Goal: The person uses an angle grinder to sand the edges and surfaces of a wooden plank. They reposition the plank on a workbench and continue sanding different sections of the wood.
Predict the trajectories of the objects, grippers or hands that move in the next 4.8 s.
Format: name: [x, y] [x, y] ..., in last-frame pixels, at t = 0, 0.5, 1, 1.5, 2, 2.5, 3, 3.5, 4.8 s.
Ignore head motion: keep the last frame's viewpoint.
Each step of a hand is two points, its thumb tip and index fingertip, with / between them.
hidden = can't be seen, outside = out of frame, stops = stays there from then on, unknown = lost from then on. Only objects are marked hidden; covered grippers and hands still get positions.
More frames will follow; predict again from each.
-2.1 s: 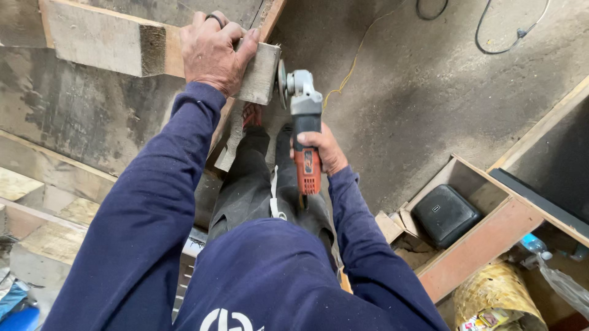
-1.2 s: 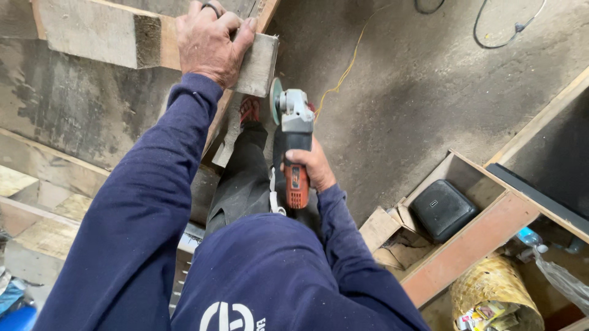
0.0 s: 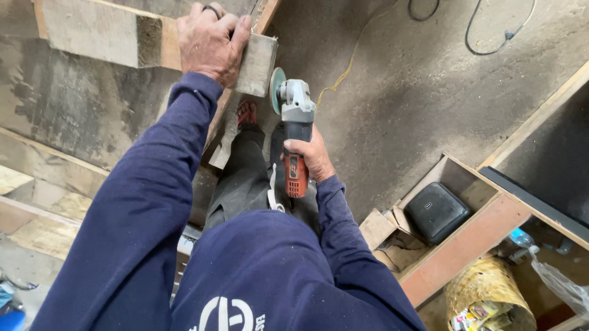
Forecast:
orange and grey angle grinder: [297, 131] [292, 135] [297, 126] [299, 121] [303, 103] [302, 113] [297, 128] [296, 114] [342, 105]
wooden plank with three blocks attached: [98, 30] [91, 32] [93, 28] [90, 25] [91, 29] [92, 33] [92, 21] [90, 31] [114, 15]
left hand: [247, 22]/[239, 29] [242, 17]/[233, 26] [243, 17]/[235, 28] [243, 17]/[235, 27] [246, 21]/[237, 32] [243, 20]/[235, 30] [245, 22]/[234, 33] [241, 21]/[232, 33] [243, 90]/[218, 36]
right hand: [288, 142]/[290, 122] [285, 148]/[281, 134] [289, 137]/[290, 119] [292, 130]/[291, 111] [297, 115]/[294, 105] [293, 119]/[294, 100] [288, 140]/[288, 118] [287, 125]/[288, 107] [330, 118]/[326, 110]

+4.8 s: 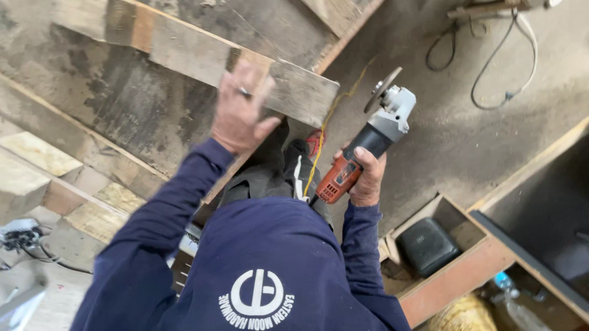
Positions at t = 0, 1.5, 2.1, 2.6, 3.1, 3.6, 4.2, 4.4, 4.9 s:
orange and grey angle grinder: [372, 141] [313, 123] [322, 126] [337, 136] [342, 135] [325, 145] [324, 155] [322, 161] [323, 155]
wooden plank with three blocks attached: [190, 53] [247, 59] [242, 43] [238, 43] [201, 35] [150, 41] [159, 56] [155, 51] [159, 57]
left hand: [284, 119]/[270, 74] [280, 153]/[265, 131] [294, 125]/[263, 107] [284, 146]/[291, 82] [281, 108]/[293, 69] [289, 110]/[279, 59] [294, 75]/[280, 77] [291, 78]/[279, 81] [291, 79]/[280, 81]
right hand: [361, 152]/[356, 143] [300, 142]/[302, 126] [307, 141]/[314, 119] [321, 146]/[329, 132] [327, 142]/[334, 131] [317, 157]/[316, 138] [320, 167]/[315, 151] [318, 171]/[314, 152] [317, 165]/[314, 151]

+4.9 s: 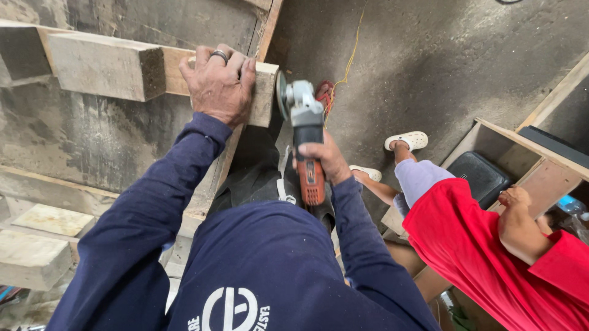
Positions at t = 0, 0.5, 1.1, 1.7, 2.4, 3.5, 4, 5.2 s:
orange and grey angle grinder: [307, 135] [307, 126] [305, 132] [309, 117] [308, 124] [309, 122] [311, 138] [303, 148]
wooden plank with three blocks attached: [103, 66] [101, 62] [98, 65] [100, 58] [102, 59] [101, 58] [99, 52] [88, 47]
left hand: [252, 60]/[244, 63] [250, 54]/[241, 58] [245, 52]/[238, 56] [247, 48]/[241, 53] [245, 47]/[241, 52] [244, 43]/[240, 49] [242, 42]/[239, 48] [245, 35]/[239, 43]
right hand: [302, 147]/[299, 132] [301, 140]/[298, 126] [296, 146]/[296, 123] [297, 136]/[301, 113] [296, 138]/[299, 115] [298, 132]/[299, 105] [308, 150]/[302, 129] [298, 159]/[295, 138]

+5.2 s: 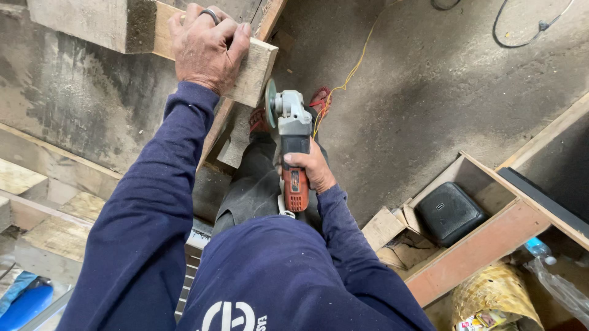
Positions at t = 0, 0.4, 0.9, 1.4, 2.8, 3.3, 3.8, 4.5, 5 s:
orange and grey angle grinder: [294, 144] [296, 131] [294, 138] [294, 143] [298, 120] [298, 109] [303, 117] [302, 114] [292, 134]
left hand: [246, 25]/[239, 34] [246, 23]/[237, 33] [245, 21]/[235, 32] [244, 16]/[239, 20] [243, 11]/[237, 21] [242, 15]/[235, 26] [240, 16]/[231, 27] [247, 20]/[239, 30] [239, 11]/[235, 19]
right hand: [289, 154]/[286, 135] [292, 142]/[286, 133] [286, 153]/[283, 143] [283, 153]/[286, 127] [286, 135]/[293, 110] [287, 128]/[293, 104] [292, 127]/[294, 103] [292, 125]/[293, 107] [283, 144]/[284, 122]

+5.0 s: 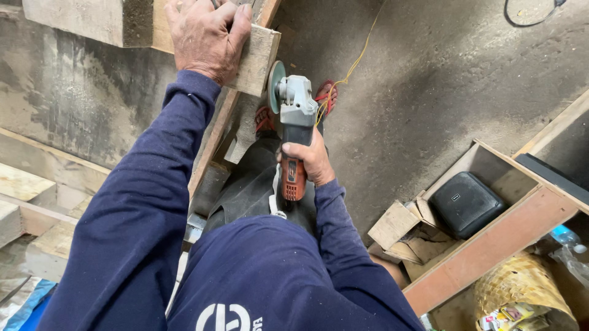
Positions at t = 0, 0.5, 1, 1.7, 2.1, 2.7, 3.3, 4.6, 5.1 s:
orange and grey angle grinder: [296, 133] [296, 129] [292, 141] [301, 125] [298, 136] [298, 154] [384, 110] [318, 53] [318, 39]
wooden plank with three blocks attached: [81, 16] [79, 14] [75, 15] [78, 14] [82, 18] [118, 100] [144, 160] stops
left hand: [245, 5]/[241, 13] [249, 6]/[241, 18] [248, 4]/[239, 18] [250, 23]/[242, 35] [254, 24]/[244, 36] unknown
right hand: [287, 144]/[288, 121] [286, 145]/[291, 119] [279, 152]/[286, 123] [293, 137]/[292, 118] [292, 145]/[290, 123] [294, 162]/[297, 148] [368, 121]/[364, 107] [382, 65]/[357, 4] [377, 45]/outside

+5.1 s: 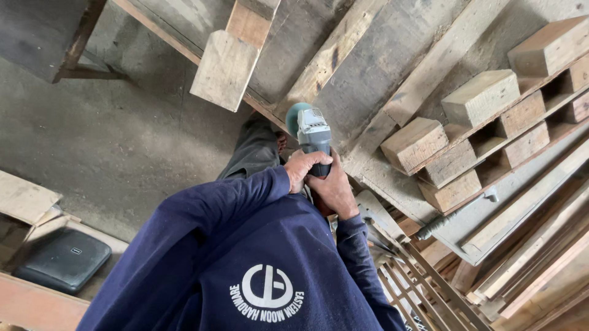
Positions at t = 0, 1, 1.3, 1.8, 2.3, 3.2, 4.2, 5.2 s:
orange and grey angle grinder: [317, 149] [349, 90] [401, 48] [411, 66] [374, 102] [341, 91] stops
wooden plank with three blocks attached: [260, 6] [260, 6] [260, 6] [260, 6] [260, 6] outside outside outside
left hand: [328, 157]/[329, 155] [372, 105]/[373, 109] [420, 73]/[419, 76] [430, 93]/[428, 89] [333, 97]/[325, 83] [245, 86]/[212, 48] [178, 63]/outside [164, 58]/[148, 0]
right hand: [309, 176]/[332, 144] [345, 126]/[364, 103] [386, 99]/[402, 81] [392, 111]/[408, 100] [362, 122]/[388, 109] [279, 105]/[284, 82] [215, 16]/outside [217, 25]/outside

